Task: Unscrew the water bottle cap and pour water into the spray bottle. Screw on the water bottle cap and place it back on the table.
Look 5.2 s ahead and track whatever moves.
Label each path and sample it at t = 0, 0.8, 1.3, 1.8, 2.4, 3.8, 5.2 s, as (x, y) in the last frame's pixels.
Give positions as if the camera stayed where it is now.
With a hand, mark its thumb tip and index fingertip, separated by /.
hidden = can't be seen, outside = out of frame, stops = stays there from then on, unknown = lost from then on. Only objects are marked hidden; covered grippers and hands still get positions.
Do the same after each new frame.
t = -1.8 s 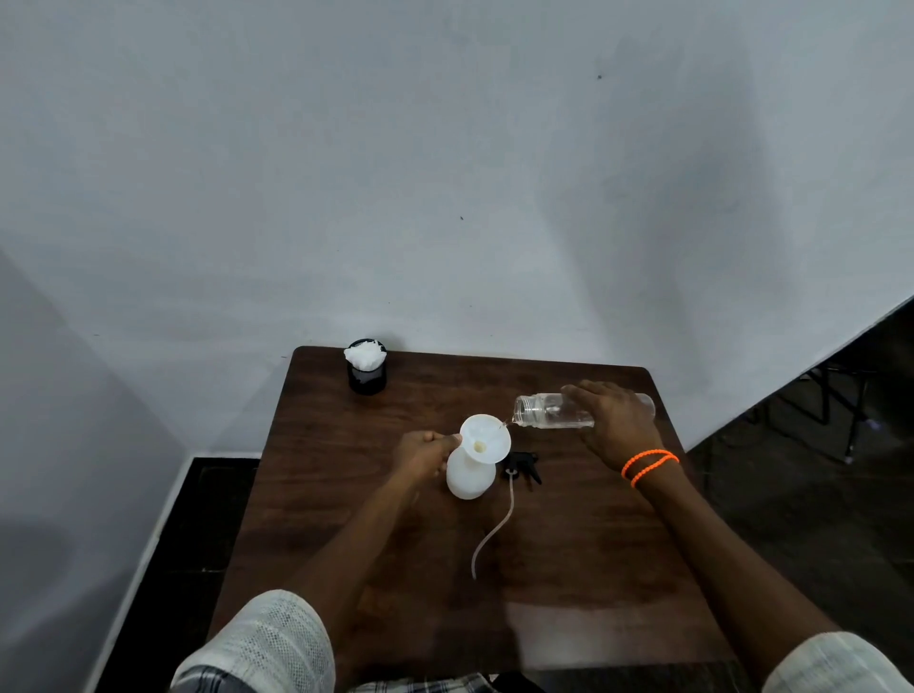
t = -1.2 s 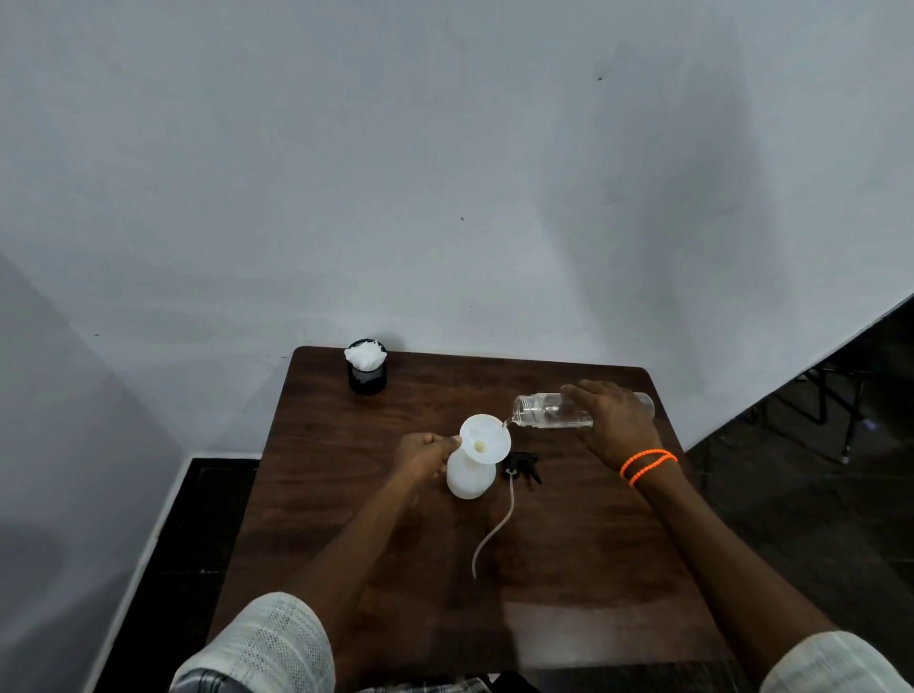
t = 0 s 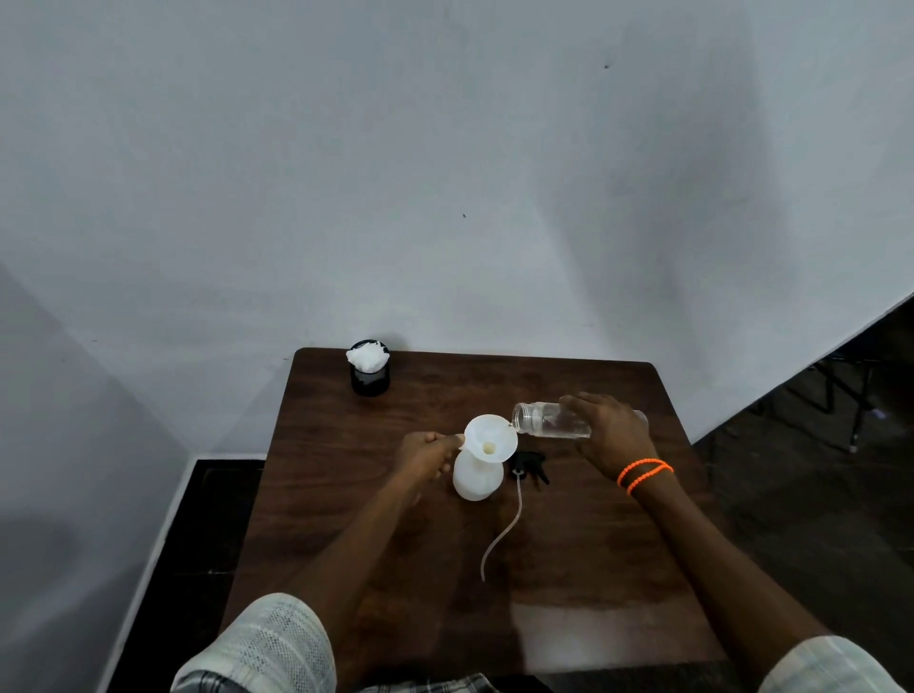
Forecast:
clear water bottle: (576, 420) (563, 385) (519, 379) (519, 382) (533, 380) (526, 377) (517, 364)
purple bottle cap: hidden (414, 378) (479, 305) (505, 315) (526, 308) (525, 307) (524, 299)
left hand: (462, 437)/(456, 453) (417, 356)/(417, 367) (503, 302)/(480, 298) (521, 335)/(518, 303) (525, 320)/(520, 299) (526, 306)/(527, 301) (527, 311)/(514, 294)
right hand: (580, 441)/(563, 408) (548, 404)/(560, 368) (502, 394)/(521, 356) (505, 392)/(521, 357) (518, 390)/(536, 352) (513, 387)/(526, 350) (508, 375)/(519, 339)

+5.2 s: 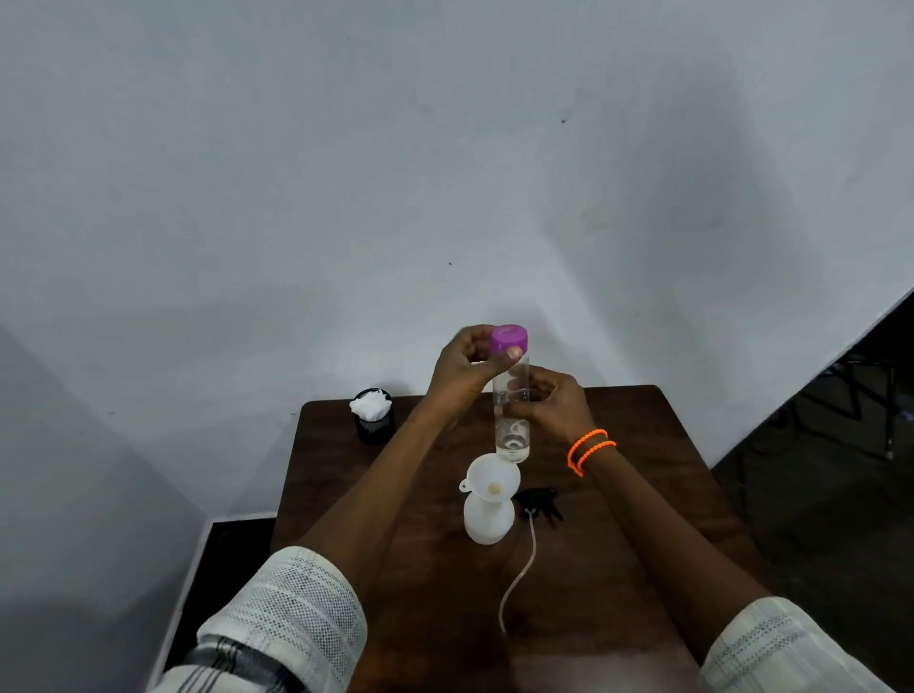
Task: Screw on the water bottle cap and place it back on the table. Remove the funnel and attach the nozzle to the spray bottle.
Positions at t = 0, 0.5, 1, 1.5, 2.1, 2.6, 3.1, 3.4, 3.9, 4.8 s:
clear water bottle: (511, 402) (512, 403) (508, 401) (492, 383) (448, 395) (433, 402) stops
purple bottle cap: (508, 339) (509, 340) (501, 335) (486, 323) (450, 353) (432, 368) stops
left hand: (513, 350)/(500, 334) (516, 352)/(508, 336) (512, 342)/(507, 332) (491, 331)/(490, 319) (445, 395)/(447, 387) (432, 397)/(432, 389) (429, 410)/(428, 401) (445, 436)/(440, 454) (475, 473)/(471, 486) (464, 472)/(469, 474)
right hand: (503, 413)/(511, 377) (503, 414)/(511, 380) (498, 409)/(505, 376) (483, 392)/(490, 367) (443, 398)/(450, 381) (428, 399)/(434, 384) (446, 401)/(451, 383) (482, 424)/(485, 409) (515, 459)/(515, 458) (519, 463)/(514, 463)

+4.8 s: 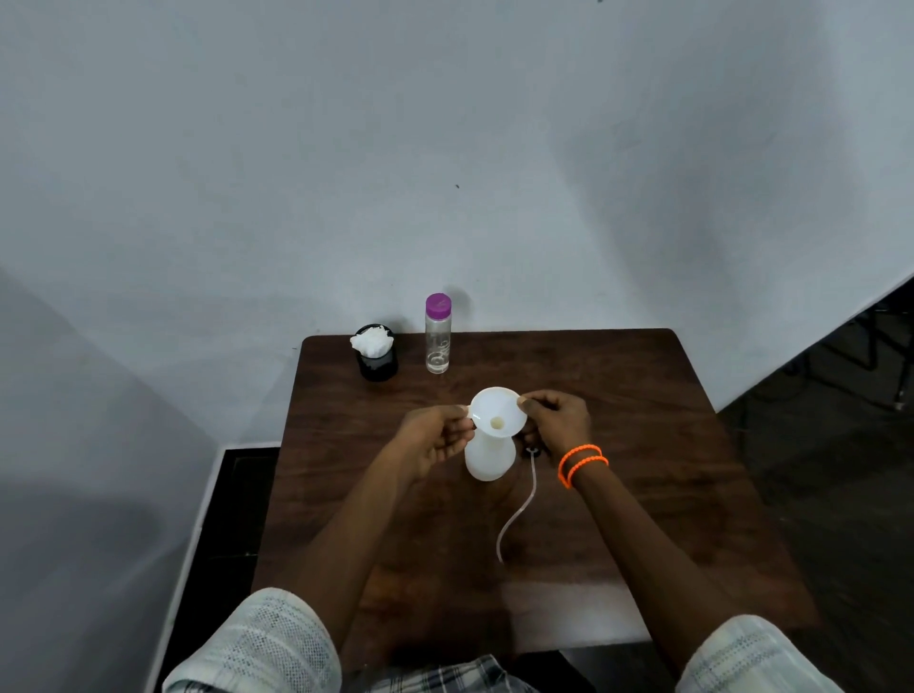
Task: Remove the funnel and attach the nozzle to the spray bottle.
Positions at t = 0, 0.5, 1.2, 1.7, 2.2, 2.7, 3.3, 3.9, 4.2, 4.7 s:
white plastic funnel: (497, 412) (496, 370) (483, 364) stops
white spray bottle body: (490, 456) (490, 456) (490, 456) (490, 456) (490, 456) (489, 452) (495, 453) (494, 438) stops
black spray nozzle with tube: (533, 444) (533, 444) (533, 444) (533, 444) (533, 444) (533, 439) (559, 411) (609, 343) (598, 340) (581, 324)
left hand: (466, 413)/(472, 415) (466, 369)/(469, 369) (472, 382)/(470, 377) (469, 383)/(470, 372) (472, 399)/(470, 398) (485, 472)/(484, 428) (503, 479)/(489, 425) (506, 472)/(494, 409) (503, 462)/(496, 410) (513, 462)/(488, 412)
right hand: (524, 405)/(519, 405) (522, 365)/(520, 365) (483, 378)/(493, 362) (486, 375)/(490, 354) (530, 397)/(536, 392) (513, 439)/(535, 439) (548, 415)/(559, 409) (603, 352)/(609, 349) (589, 349)/(597, 345) (559, 331)/(605, 323)

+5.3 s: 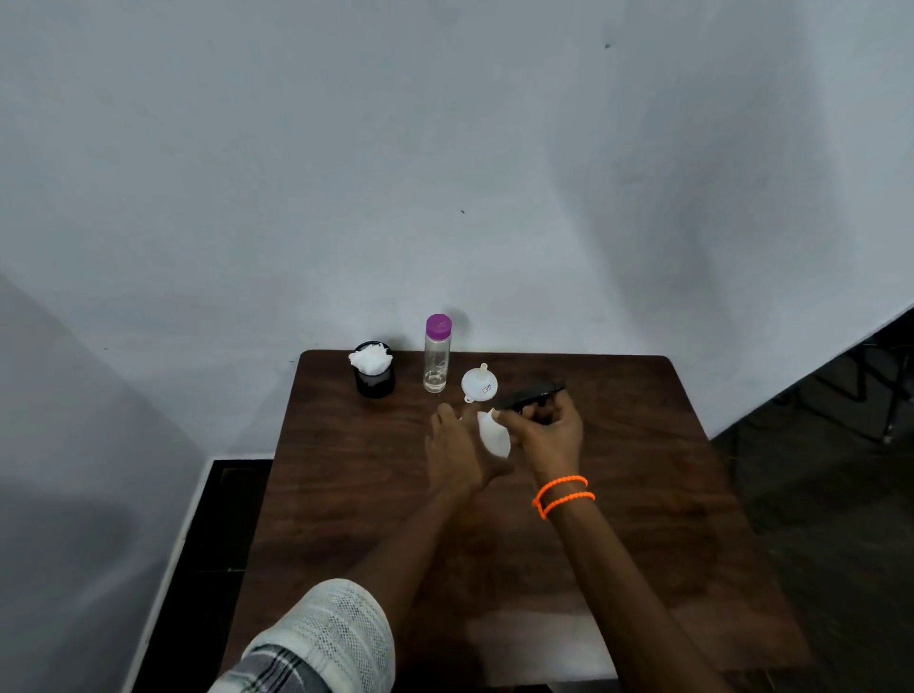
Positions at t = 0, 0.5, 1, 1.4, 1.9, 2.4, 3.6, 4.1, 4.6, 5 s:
white spray bottle body: (493, 436) (502, 434) (510, 436) (506, 434) (504, 439) (498, 429) (494, 416) (508, 430) stops
black spray nozzle with tube: (530, 397) (526, 389) (528, 385) (536, 395) (523, 394) (513, 383) (502, 364) (516, 379) (520, 386) (518, 387)
left hand: (517, 464)/(482, 413) (530, 461)/(494, 401) (527, 469)/(508, 400) (522, 470)/(502, 401) (522, 468)/(501, 403) (518, 457)/(493, 404) (516, 443)/(492, 391) (526, 455)/(506, 403) (527, 464)/(507, 416) (529, 467)/(511, 413)
right hand: (496, 417)/(520, 404) (498, 420)/(537, 385) (516, 431)/(526, 359) (508, 422)/(514, 387) (490, 420)/(508, 388) (492, 405)/(506, 375) (532, 378)/(530, 373) (499, 404)/(509, 358) (490, 411)/(516, 367) (522, 412)/(523, 366)

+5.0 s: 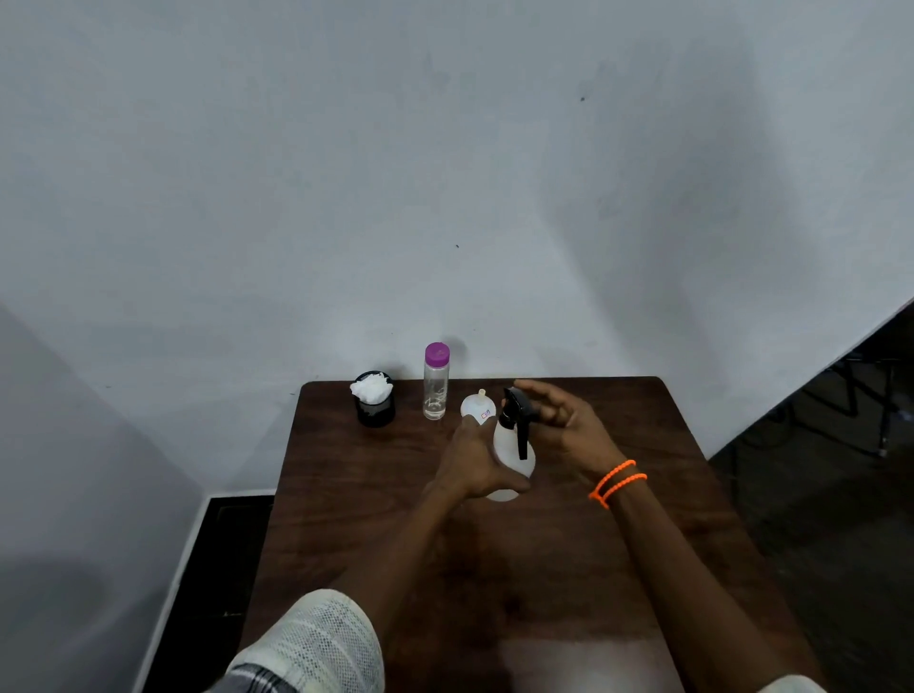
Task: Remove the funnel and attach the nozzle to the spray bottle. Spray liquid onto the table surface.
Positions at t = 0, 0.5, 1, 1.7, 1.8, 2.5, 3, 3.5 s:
white spray bottle body: (511, 460) (514, 463) (517, 476) (513, 476) (517, 481) (546, 503) (546, 530) (546, 534)
black spray nozzle with tube: (517, 410) (521, 413) (523, 418) (523, 426) (522, 425) (561, 414) (565, 444) (582, 469)
left hand: (531, 489)/(511, 437) (532, 490)/(517, 429) (530, 500)/(522, 441) (539, 498)/(500, 448) (542, 504)/(508, 453) (561, 525)/(541, 468) (559, 557)/(550, 498) (560, 547)/(539, 502)
right hand: (522, 434)/(521, 390) (512, 440)/(518, 388) (522, 438)/(522, 386) (505, 441)/(526, 407) (507, 442)/(530, 408) (543, 432)/(560, 408) (537, 445)/(541, 441) (563, 457)/(564, 457)

